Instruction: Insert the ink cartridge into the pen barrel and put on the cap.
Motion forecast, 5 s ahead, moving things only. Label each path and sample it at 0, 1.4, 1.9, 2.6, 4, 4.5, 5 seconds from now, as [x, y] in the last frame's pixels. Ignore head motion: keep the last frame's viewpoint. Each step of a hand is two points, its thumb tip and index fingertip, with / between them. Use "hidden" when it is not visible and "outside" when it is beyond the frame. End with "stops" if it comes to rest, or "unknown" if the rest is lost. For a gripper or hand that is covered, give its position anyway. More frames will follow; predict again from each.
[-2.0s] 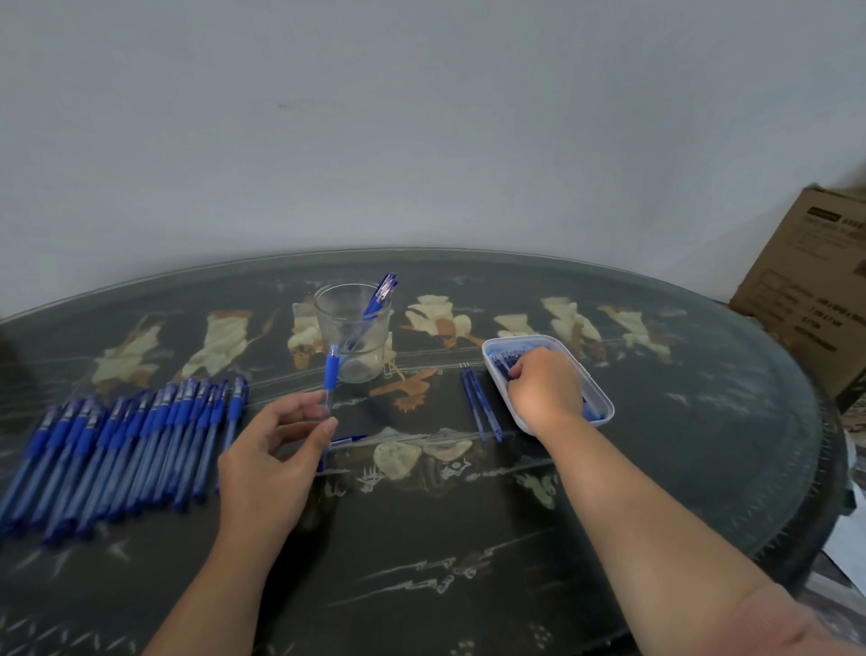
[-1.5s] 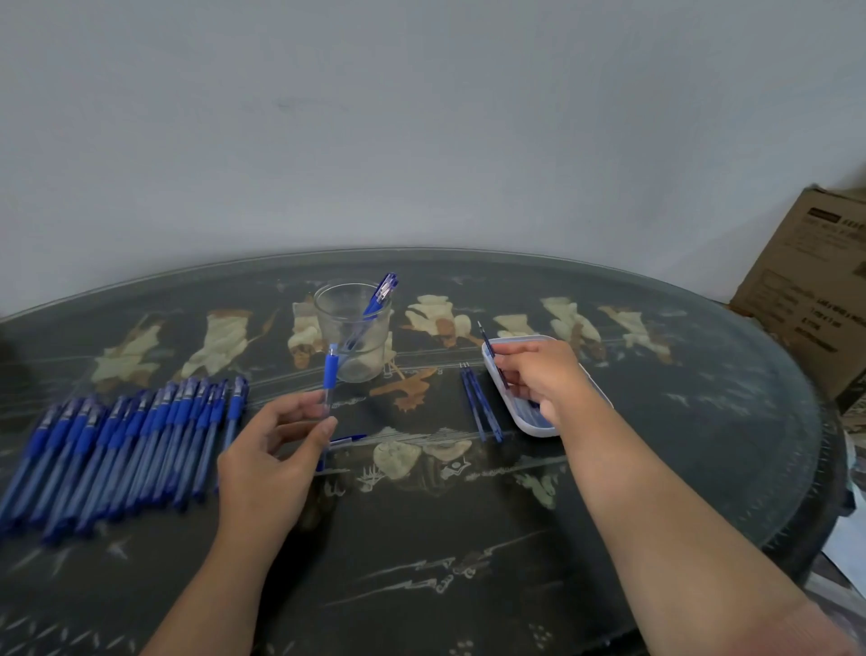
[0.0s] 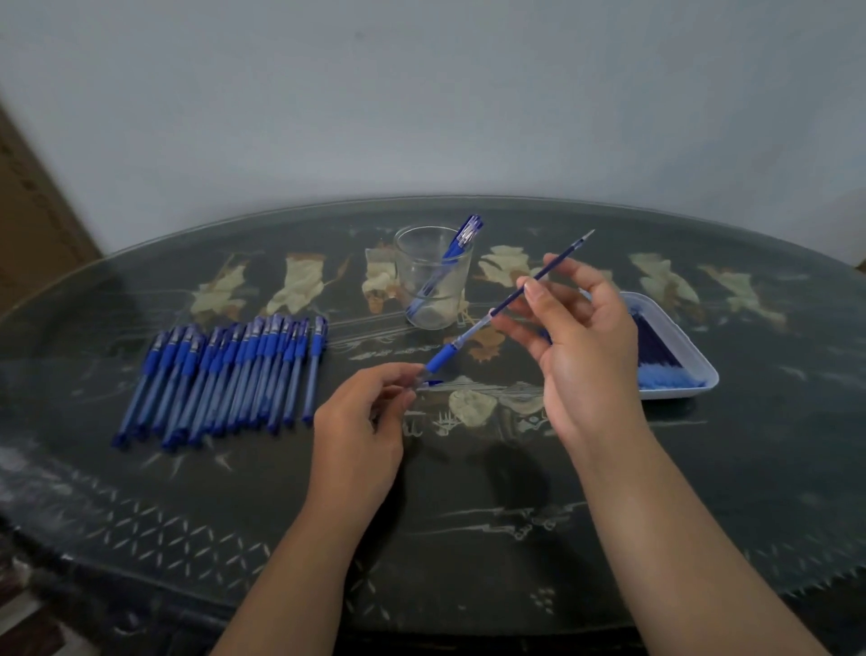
blue pen barrel with rubber grip: [414, 379] [395, 360] [412, 356] [414, 359] [409, 359] [391, 340] [432, 355]
silver cone pen tip: hidden [446, 315] [465, 312] [453, 318] [455, 313] [404, 283] [457, 300]
clear blue pen cap: [438, 383] [438, 383] [438, 383] [438, 383] [438, 383] [431, 377] [491, 262]
left hand: [405, 404]/[423, 375] [378, 382]/[395, 351] [396, 369]/[419, 339] [397, 372]/[417, 344] [394, 371]/[410, 344] [380, 365]/[386, 330] [413, 386]/[426, 329]
right hand: [527, 291]/[539, 268] [467, 307]/[461, 295] [474, 313]/[466, 302] [450, 313]/[462, 330] [448, 317]/[445, 316] [419, 378]/[405, 321] [495, 276]/[500, 243]

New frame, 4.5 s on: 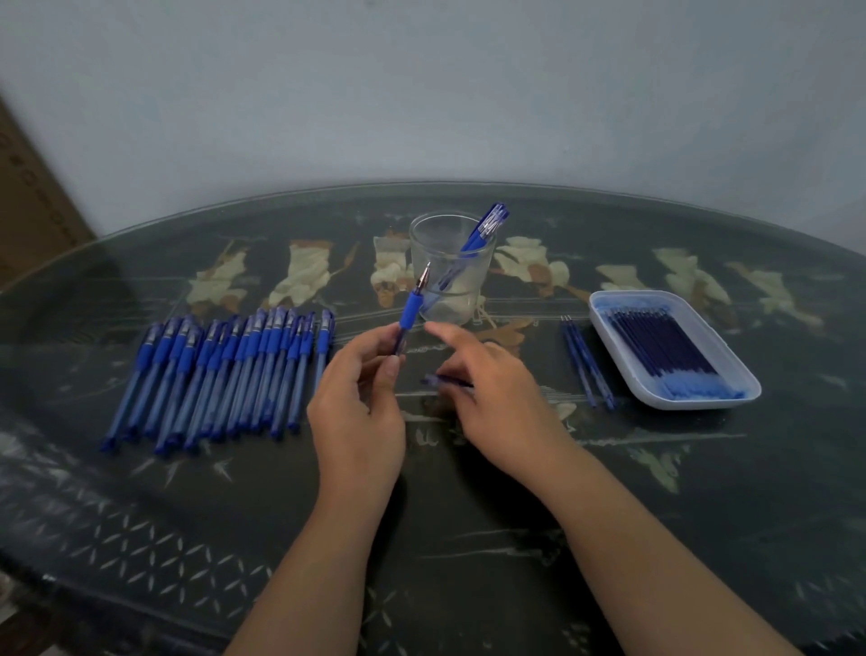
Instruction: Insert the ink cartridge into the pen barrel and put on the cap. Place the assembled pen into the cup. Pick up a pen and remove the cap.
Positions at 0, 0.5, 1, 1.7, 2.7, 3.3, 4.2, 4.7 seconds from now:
blue pen barrel with rubber grip: [402, 337] [448, 353] [452, 354] [451, 349] [478, 248] [448, 264] stops
silver cone pen tip: [424, 279] [482, 299] hidden hidden hidden hidden hidden hidden
clear blue pen cap: [449, 381] [525, 258] [483, 293] [484, 295] [490, 202] hidden hidden hidden
blue pen barrel with rubber grip: [322, 360] [322, 360] [322, 360] [322, 360] [322, 360] [322, 360] [318, 354] [349, 349]
clear blue pen cap: [326, 323] [326, 323] [326, 323] [326, 323] [326, 323] [326, 323] [323, 323] [339, 311]
left hand: [395, 368]/[403, 330] [430, 392]/[448, 331] [434, 396]/[451, 340] [436, 385]/[449, 340] [412, 366]/[411, 327] [404, 361]/[404, 323] [259, 390]/[256, 355] [261, 389]/[257, 354]
right hand: [436, 382]/[422, 320] [529, 275]/[535, 236] [483, 314]/[481, 270] [486, 310]/[482, 274] [499, 208]/[488, 185] [520, 234]/[533, 191] [316, 360]/[328, 348] [360, 353]/[362, 329]

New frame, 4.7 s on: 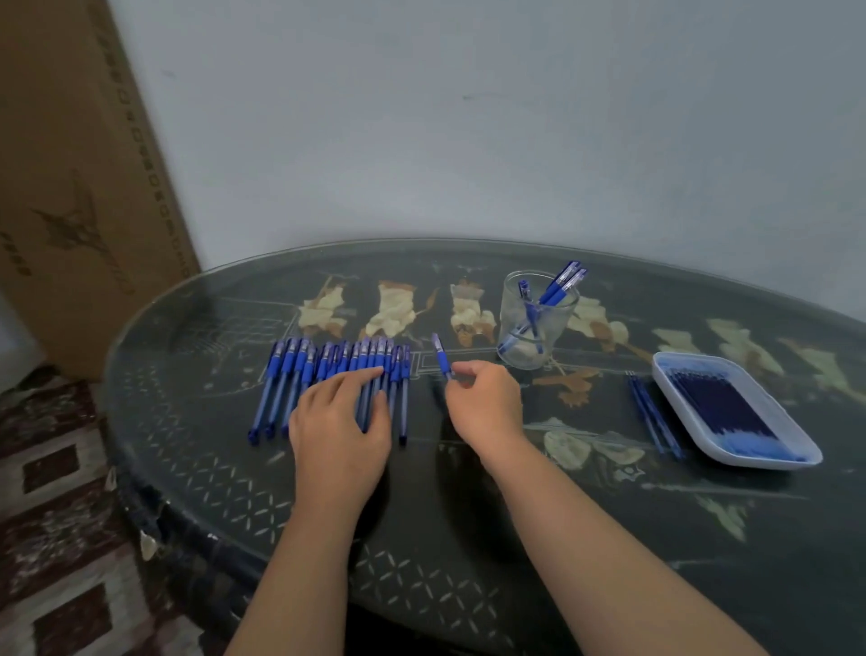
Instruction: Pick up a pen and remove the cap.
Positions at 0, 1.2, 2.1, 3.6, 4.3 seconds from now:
blue pen barrel with rubber grip: [449, 377] [613, 425] [615, 428] stops
clear blue pen cap: [438, 345] [573, 407] [593, 415] [612, 411] [615, 408]
left hand: [380, 402]/[377, 373] [553, 420]/[566, 403] [563, 408]/[569, 405] [575, 406]/[565, 421] [592, 420]/[571, 390]
right hand: [457, 382]/[456, 362] [599, 428]/[584, 402] [626, 440]/[590, 410] [610, 430]/[591, 409] [608, 429]/[592, 407]

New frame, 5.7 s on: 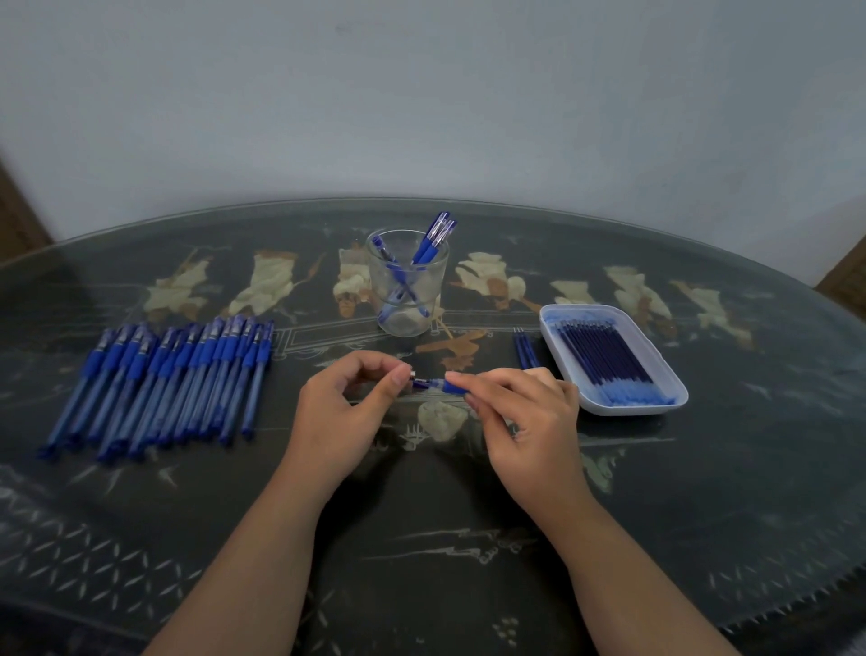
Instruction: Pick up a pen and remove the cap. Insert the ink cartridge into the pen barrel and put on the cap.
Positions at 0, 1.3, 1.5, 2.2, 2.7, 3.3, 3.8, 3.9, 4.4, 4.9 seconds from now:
blue pen barrel with rubber grip: [476, 392] [480, 376] [475, 377] [469, 389] [453, 390] [352, 337] [361, 341] stops
silver cone pen tip: [411, 375] hidden hidden hidden hidden [376, 399] stops
empty translucent ink cartridge: hidden [501, 295] [509, 303] [526, 335] [540, 321] [517, 365] [517, 370] stops
left hand: [405, 374]/[406, 376] [491, 439]/[468, 379] [473, 429]/[469, 378] [457, 427]/[474, 375] [436, 419]/[459, 375] [361, 369]/[350, 326] [370, 372]/[359, 331] stops
right hand: [474, 396]/[453, 371] [487, 362]/[490, 337] [487, 366]/[491, 339] [522, 352]/[524, 332] [567, 305]/[587, 279] [513, 327]/[514, 307] [506, 336]/[511, 309] [504, 338]/[508, 309] [504, 340]/[505, 310] [518, 338]/[506, 309]

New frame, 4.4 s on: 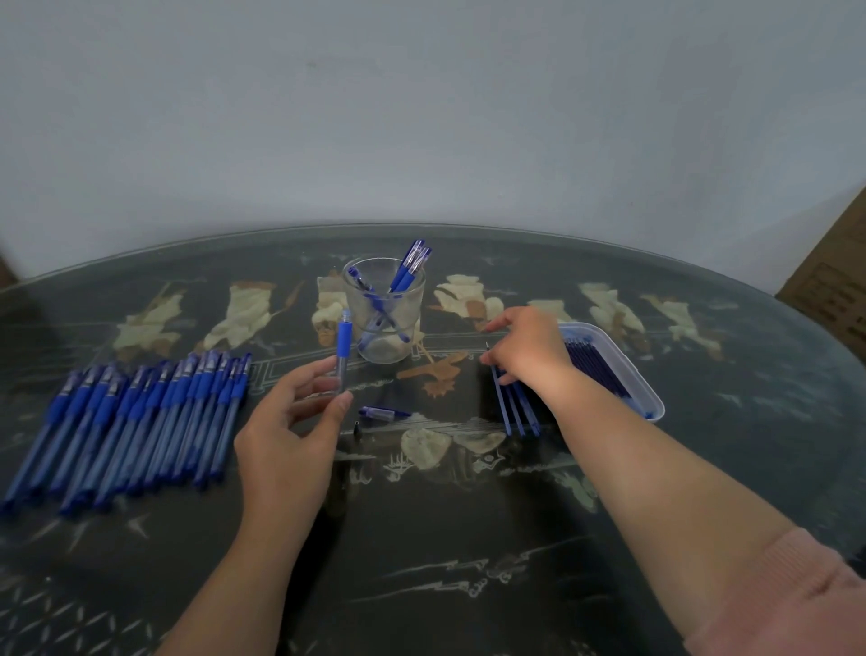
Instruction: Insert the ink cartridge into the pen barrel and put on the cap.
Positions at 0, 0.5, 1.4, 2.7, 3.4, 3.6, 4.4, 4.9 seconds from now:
blue pen barrel with rubber grip: [341, 375] [342, 373] [342, 373] [351, 376] [355, 379] [377, 387] [377, 408] [378, 409]
blue ink cartridge: hidden hidden hidden hidden [489, 353] [445, 374] [497, 347] [502, 345]
left hand: [352, 407]/[339, 365] [353, 408]/[341, 365] [351, 407]/[339, 365] [360, 413]/[351, 373] [365, 416]/[357, 373] [379, 423]/[376, 377] [361, 426]/[393, 392] [359, 427]/[391, 392]
right hand: [485, 362]/[485, 331] [498, 359]/[485, 330] [512, 357]/[489, 329] [559, 371]/[543, 368] [487, 363]/[474, 329] [441, 389]/[435, 348] [491, 353]/[509, 329] [494, 354]/[516, 327]

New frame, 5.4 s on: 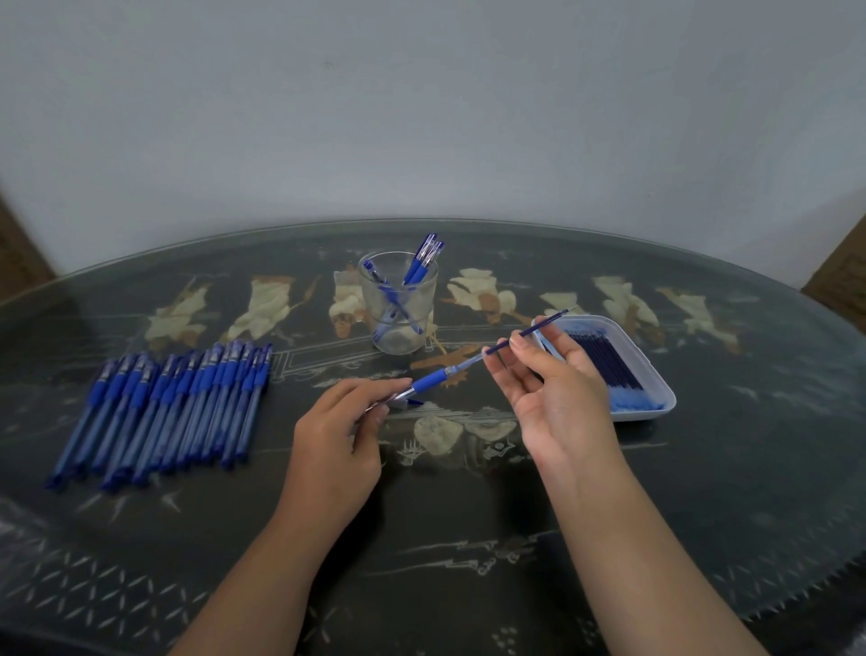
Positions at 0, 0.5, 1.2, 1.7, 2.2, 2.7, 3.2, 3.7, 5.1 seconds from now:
blue pen barrel with rubber grip: [394, 398] [395, 397] [315, 362] [351, 375] [382, 386] [384, 388] [384, 388] [384, 388] [357, 373]
silver cone pen tip: hidden hidden [373, 417] [435, 343] [436, 350] [439, 346] [436, 345] [436, 348] [382, 312]
blue ink cartridge: [511, 339] [499, 334] [323, 294] [392, 318] hidden hidden hidden hidden hidden
left hand: [376, 414]/[407, 382] [378, 416]/[406, 379] [310, 389]/[313, 354] [341, 398]/[357, 363] [365, 405]/[391, 373] [370, 408]/[394, 375] [368, 407]/[394, 375] [371, 407]/[394, 374] [348, 404]/[362, 351]
right hand: [506, 345]/[524, 320] [489, 347]/[514, 319] [375, 412]/[374, 389] [441, 348]/[436, 340] [448, 356]/[440, 347] [434, 354]/[426, 324] [418, 357]/[437, 338] [425, 348]/[431, 346] [405, 420]/[387, 390]

